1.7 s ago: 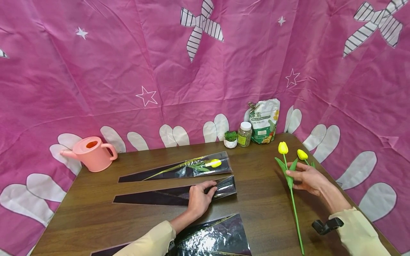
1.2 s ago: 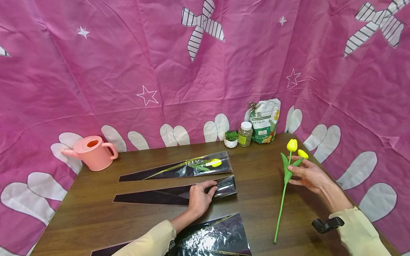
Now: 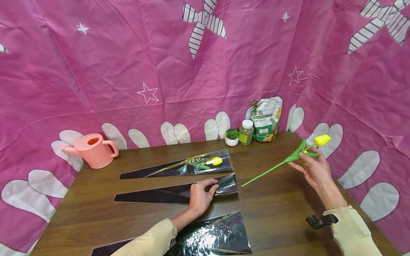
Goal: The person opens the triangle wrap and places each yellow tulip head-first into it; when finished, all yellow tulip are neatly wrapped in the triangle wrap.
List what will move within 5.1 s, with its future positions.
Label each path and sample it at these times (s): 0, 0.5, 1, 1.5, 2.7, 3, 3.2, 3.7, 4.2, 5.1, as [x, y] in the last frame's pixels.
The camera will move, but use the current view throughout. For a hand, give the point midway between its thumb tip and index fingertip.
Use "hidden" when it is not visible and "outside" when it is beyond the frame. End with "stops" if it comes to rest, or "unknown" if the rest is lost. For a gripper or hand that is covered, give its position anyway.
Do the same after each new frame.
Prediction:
yellow tulip: [284, 162] [268, 166] [253, 172] [242, 176] [230, 182] [226, 182] [225, 183] [222, 184] [220, 185] [218, 186]
right hand: [301, 151] [286, 157] [270, 165] [259, 169] [250, 176] [248, 178] [247, 178] [242, 180] [242, 181] [242, 188]

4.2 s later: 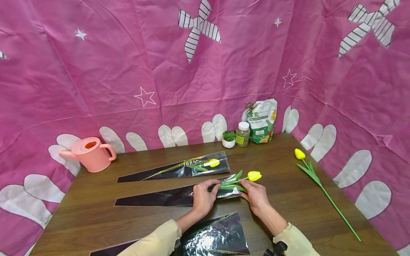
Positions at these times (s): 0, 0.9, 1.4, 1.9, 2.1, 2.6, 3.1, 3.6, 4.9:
yellow tulip: [218, 186] [216, 188] [216, 189] [216, 189] [215, 188] [208, 190] [205, 190] [198, 192] [185, 192]
right hand: [239, 182] [239, 189] [248, 181] [250, 181] [249, 180] [243, 183] [240, 183] [236, 184] [236, 174]

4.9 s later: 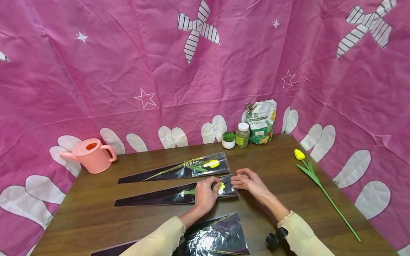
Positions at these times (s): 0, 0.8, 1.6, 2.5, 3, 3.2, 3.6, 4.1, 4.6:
left hand: [219, 184] [223, 222] [234, 234] [231, 227] [232, 226] [231, 226] [231, 224] stops
right hand: [236, 174] [253, 196] [254, 210] [251, 214] [245, 214] stops

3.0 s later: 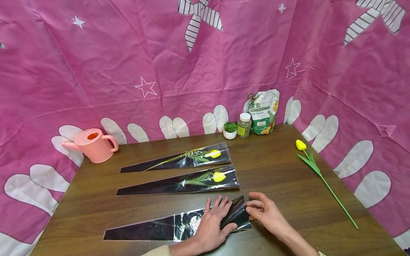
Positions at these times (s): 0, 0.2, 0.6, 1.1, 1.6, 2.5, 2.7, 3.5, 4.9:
right hand: [246, 202] [246, 202] [244, 203] [244, 202] [244, 202] [242, 203] [242, 202] [269, 184] unknown

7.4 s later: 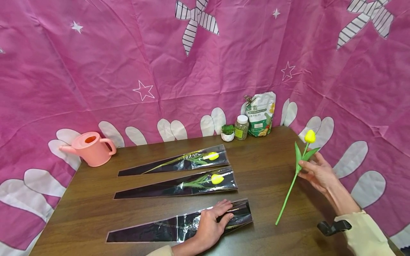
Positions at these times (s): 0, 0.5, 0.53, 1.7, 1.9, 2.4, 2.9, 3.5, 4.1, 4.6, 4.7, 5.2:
yellow tulip: [296, 176] [291, 173] [291, 174] [269, 190] [266, 192] [262, 196] [259, 201] [249, 206] [237, 210] [236, 210] [234, 210] [232, 211]
right hand: [301, 156] [303, 158] [303, 159] [289, 177] [288, 180] [288, 185] [286, 188] [275, 194] [263, 200] stops

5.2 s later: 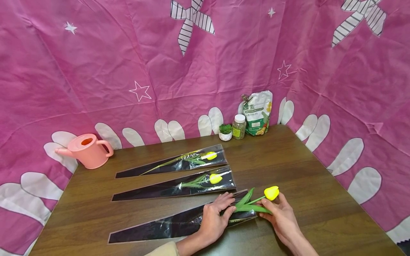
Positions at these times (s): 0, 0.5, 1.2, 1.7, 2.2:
yellow tulip: [231, 210] [228, 211] [216, 214] [211, 216] hidden
right hand: [263, 197] [265, 194] [256, 200] [251, 205] unknown

